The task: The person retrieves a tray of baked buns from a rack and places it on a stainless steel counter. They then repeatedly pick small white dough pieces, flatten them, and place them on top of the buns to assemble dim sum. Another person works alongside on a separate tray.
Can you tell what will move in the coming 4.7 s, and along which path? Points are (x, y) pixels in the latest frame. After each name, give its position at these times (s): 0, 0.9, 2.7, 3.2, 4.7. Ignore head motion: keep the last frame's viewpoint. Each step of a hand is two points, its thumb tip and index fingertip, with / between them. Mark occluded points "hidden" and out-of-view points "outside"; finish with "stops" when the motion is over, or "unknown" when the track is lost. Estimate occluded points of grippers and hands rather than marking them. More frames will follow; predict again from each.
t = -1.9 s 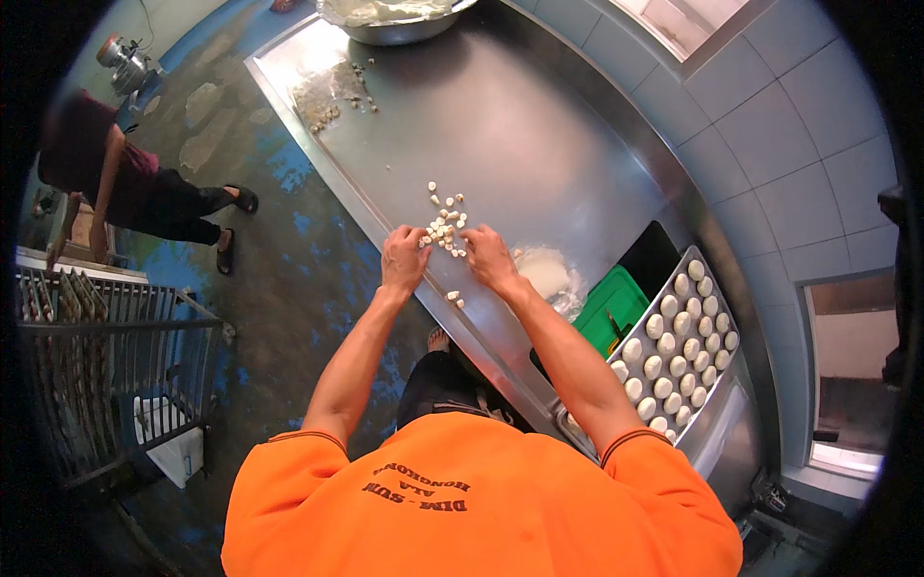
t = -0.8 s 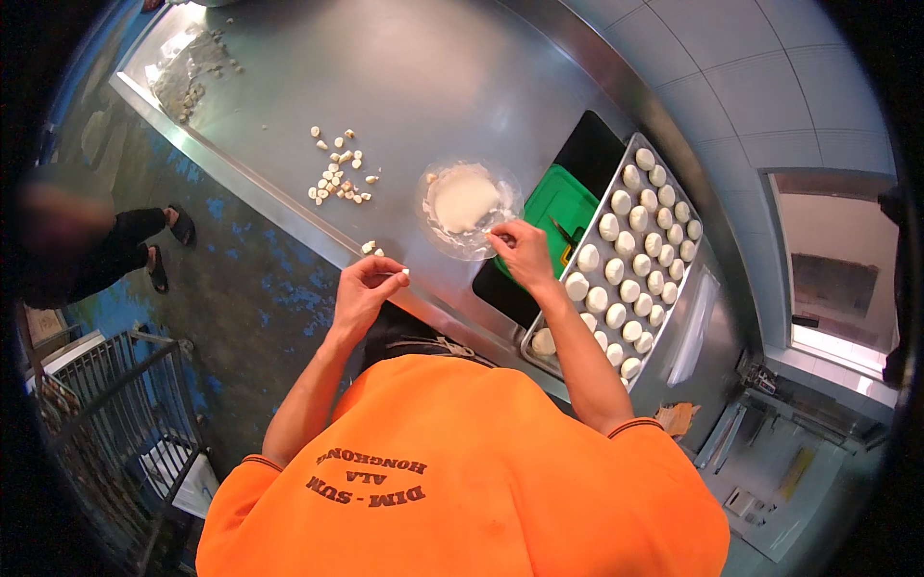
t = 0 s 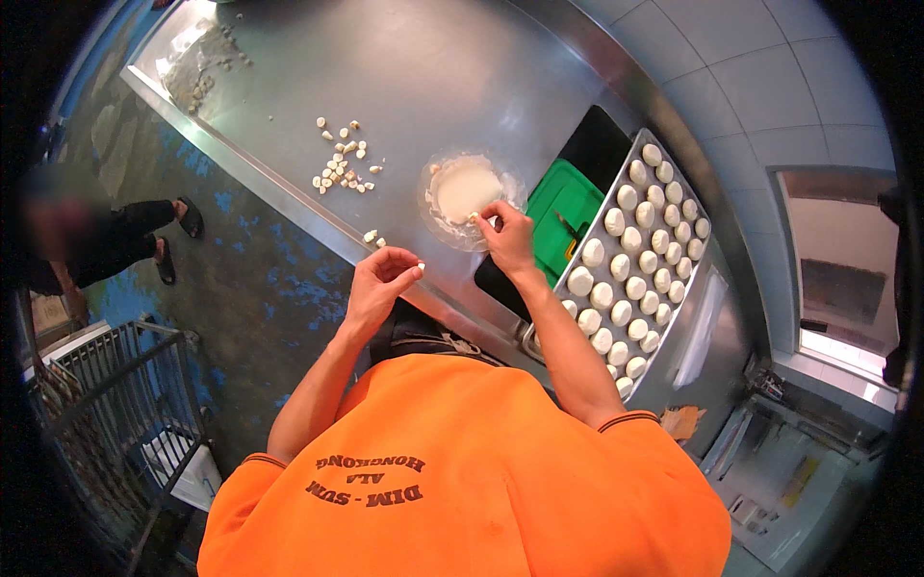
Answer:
small white dough piece: (420, 267) (441, 280) (476, 264) (556, 307) hidden
small white dough piece: (474, 216) (487, 236) (512, 247) (574, 313) hidden
left hand: (421, 268)/(419, 263) (435, 281)/(438, 271) (469, 266)/(470, 257) (550, 309)/(551, 298) (354, 199)/(323, 177)
right hand: (476, 219)/(483, 219) (491, 242)/(486, 228) (523, 253)/(519, 253) (571, 323)/(581, 317) (516, 315)/(518, 305)

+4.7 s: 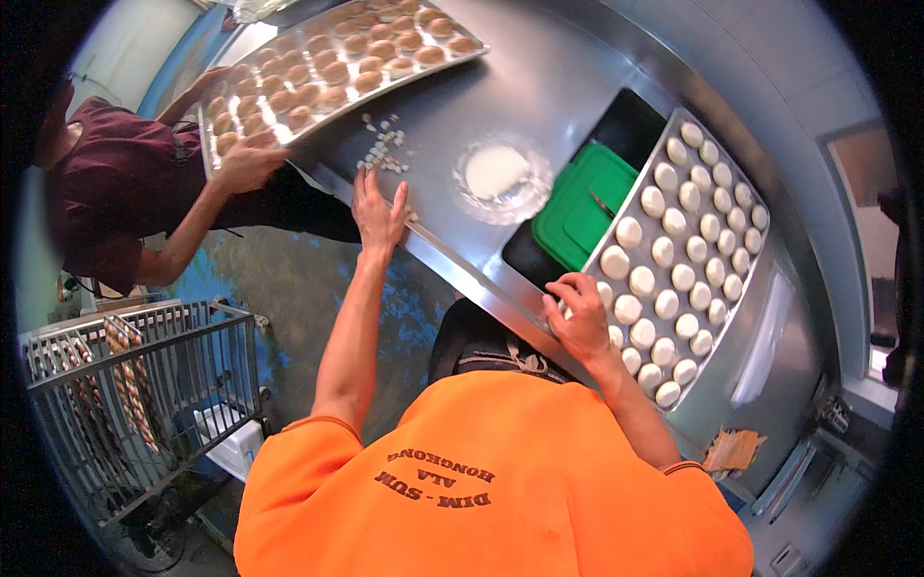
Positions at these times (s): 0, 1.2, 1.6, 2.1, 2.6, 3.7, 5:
pile of small dough pieces: (383, 147) (430, 197) (427, 190) (433, 182) stops
small white dough piece: hidden hidden hidden hidden hidden (435, 216) (586, 269)
small white dough piece: hidden hidden hidden hidden hidden (525, 165) (619, 298)
left hand: (405, 184)/(379, 164) (447, 216)/(456, 199) (418, 201)/(424, 189) (417, 224)/(422, 205) (441, 191)/(444, 181) (444, 213)/(444, 207) (581, 274)/(584, 263)
right hand: (549, 299)/(550, 289) (522, 287)/(528, 279) (510, 229)/(504, 229) (488, 215)/(487, 203) (463, 215)/(459, 212) (523, 166)/(527, 165) (623, 308)/(630, 302)

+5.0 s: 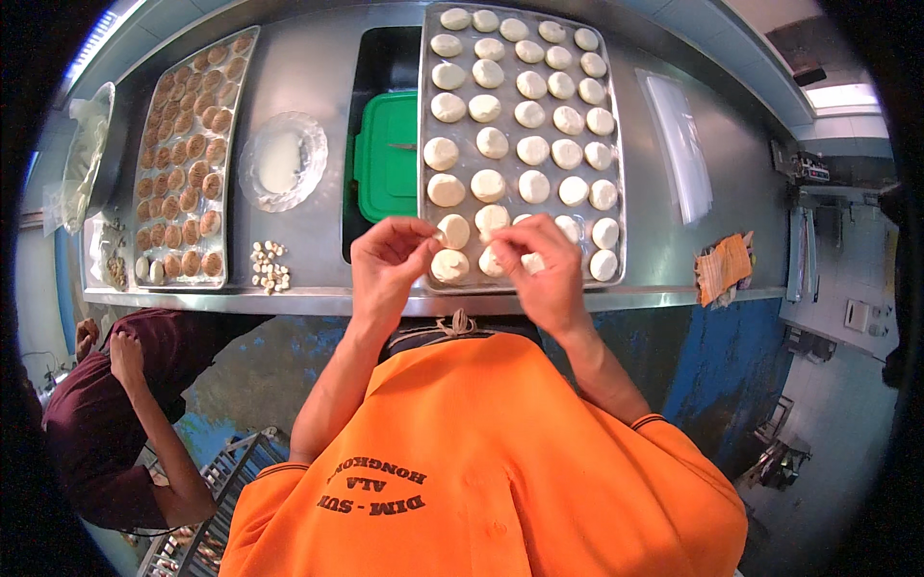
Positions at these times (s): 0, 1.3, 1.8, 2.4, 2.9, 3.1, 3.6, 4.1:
round bun with brown top: (569, 270) (569, 270) (569, 270) (569, 270) (560, 255) (564, 257) (556, 252) (568, 269)
small white dough piece: (437, 237) (471, 260) hidden hidden hidden hidden hidden hidden
small white dough piece: (488, 239) (526, 261) (526, 261) (526, 261) (526, 261) hidden hidden hidden
left hand: (435, 245)/(431, 233) (457, 275)/(455, 250) (440, 281)/(437, 243) (448, 280)/(443, 249) (490, 273)/(494, 248) (513, 270)/(525, 254) (504, 279)/(516, 246) (522, 292)/(524, 266)
right hand: (497, 247)/(500, 236) (534, 271)/(541, 260) (477, 277)/(472, 244) (478, 267)/(492, 249) (541, 265)/(563, 242) (533, 265)/(559, 237) (535, 272)/(549, 248) (553, 269)/(566, 253)

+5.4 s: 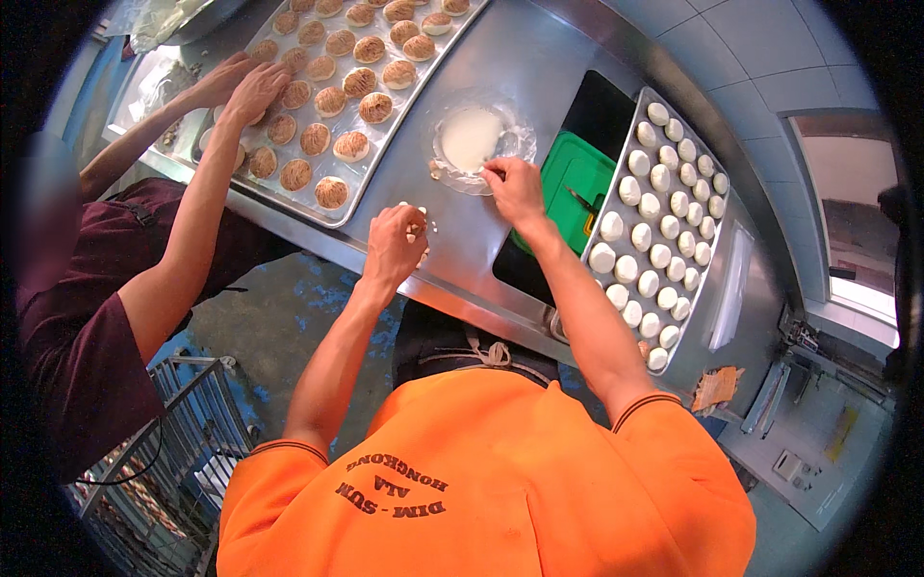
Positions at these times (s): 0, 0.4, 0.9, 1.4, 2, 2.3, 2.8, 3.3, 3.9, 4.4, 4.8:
round bun with brown top: (668, 336) (668, 336) (668, 336) (668, 336) (668, 336) (668, 336) (668, 336) (666, 314) (665, 313) (674, 322) (673, 325)
small white dough piece: (411, 237) (438, 247) (451, 243) (445, 243) (553, 250) (603, 277) (640, 303) hidden hidden hidden hidden
small white dough piece: (482, 169) (486, 168) (485, 164) (487, 167) (574, 256) (617, 292) (622, 329) hidden hidden hidden hidden
left hand: (423, 230)/(422, 224) (441, 252)/(440, 238) (452, 249)/(451, 240) (446, 248)/(444, 239) (555, 257)/(554, 243) (599, 283)/(598, 270) (638, 309)/(640, 303) (629, 301)/(643, 296) (624, 313)/(642, 295) (631, 324)/(645, 311) (396, 222)/(393, 210)
right hand: (481, 174)/(481, 171) (485, 168)/(486, 166) (485, 166)/(488, 161) (487, 170)/(490, 167) (581, 271)/(591, 261) (617, 304)/(627, 298) (617, 336)/(623, 332) (605, 323)/(628, 315) (607, 333)/(626, 323) (629, 350)/(644, 343) (493, 268)/(489, 261)

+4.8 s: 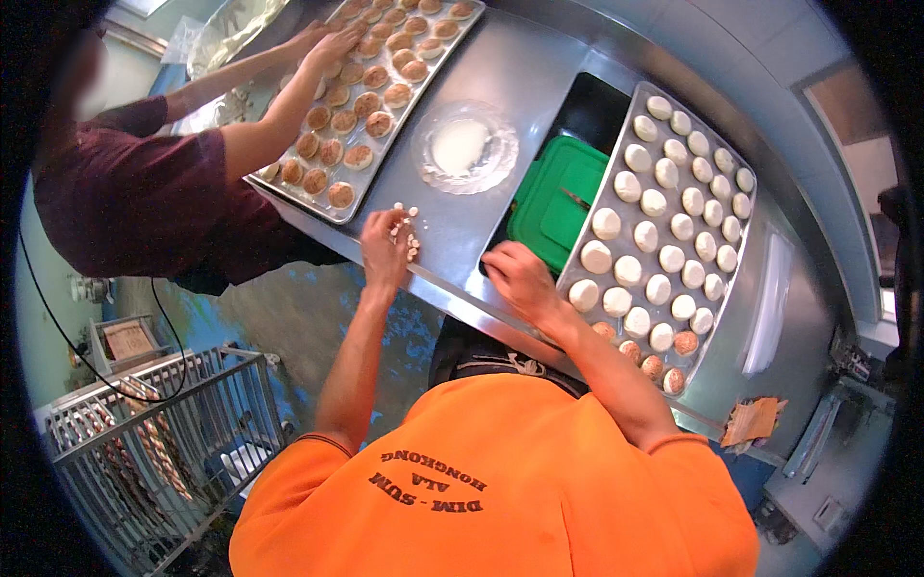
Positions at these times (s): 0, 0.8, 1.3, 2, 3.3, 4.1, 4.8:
round bun with brown top: (658, 324) (658, 324) (658, 324) (658, 324) (639, 308) (659, 326) (659, 326)
round bun with brown top: (637, 322) (637, 322) (637, 322) (637, 322) (620, 293) (638, 313) (638, 313)
small white dough piece: hidden (414, 211) (439, 223) (545, 237) hidden hidden hidden
small white dough piece: hidden (438, 205) (495, 181) (557, 239) hidden hidden hidden
left hand: (409, 224)/(407, 214) (416, 215)/(415, 202) (438, 227)/(438, 218) (552, 246)/(554, 237) (596, 299)/(609, 277) (484, 255)/(480, 244) (434, 263)/(431, 258)
right hand: (492, 269)/(488, 263) (446, 208)/(448, 209) (496, 180)/(499, 178) (570, 255)/(577, 250) (616, 310)/(626, 290) (552, 301)/(557, 293) (442, 255)/(444, 253)

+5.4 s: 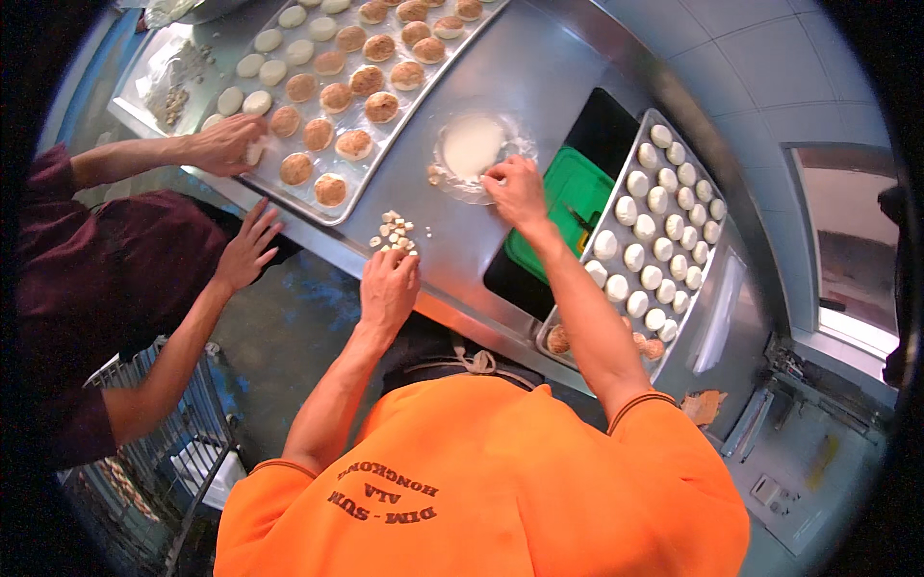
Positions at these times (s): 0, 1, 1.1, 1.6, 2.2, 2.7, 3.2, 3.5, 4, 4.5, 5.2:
round bun with brown top: (605, 311) (605, 311) (605, 311) (605, 311) (598, 300) (599, 301) (588, 296) (573, 292) (605, 314) (605, 314) hidden
round bun with brown top: (583, 300) (583, 300) (583, 300) (583, 300) (568, 291) (575, 288) (564, 293) (556, 288) (583, 307) (583, 307) hidden
small white dough piece: (411, 254) (529, 254) (548, 264) (547, 284) hidden hidden hidden hidden hidden hidden hidden
small white dough piece: (481, 177) (543, 259) (563, 269) (577, 290) hidden hidden hidden hidden hidden hidden hidden
left hand: (414, 270)/(416, 261) (525, 258)/(526, 249) (541, 265)/(541, 257) (544, 292)/(546, 284) (531, 290)/(539, 265) (540, 288)/(545, 260) (532, 293)/(547, 263) (534, 291)/(545, 268) (405, 240)/(405, 228) (393, 222)/(391, 212) (409, 235)/(405, 226)
right hand: (483, 178)/(487, 177) (553, 268)/(555, 261) (565, 279)/(570, 274) (577, 296)/(581, 296) (562, 296)/(575, 287) (559, 295)/(573, 278) (559, 295)/(575, 277) (559, 297)/(571, 274) (463, 271)/(460, 264) (403, 223)/(404, 214) (472, 175)/(473, 169)

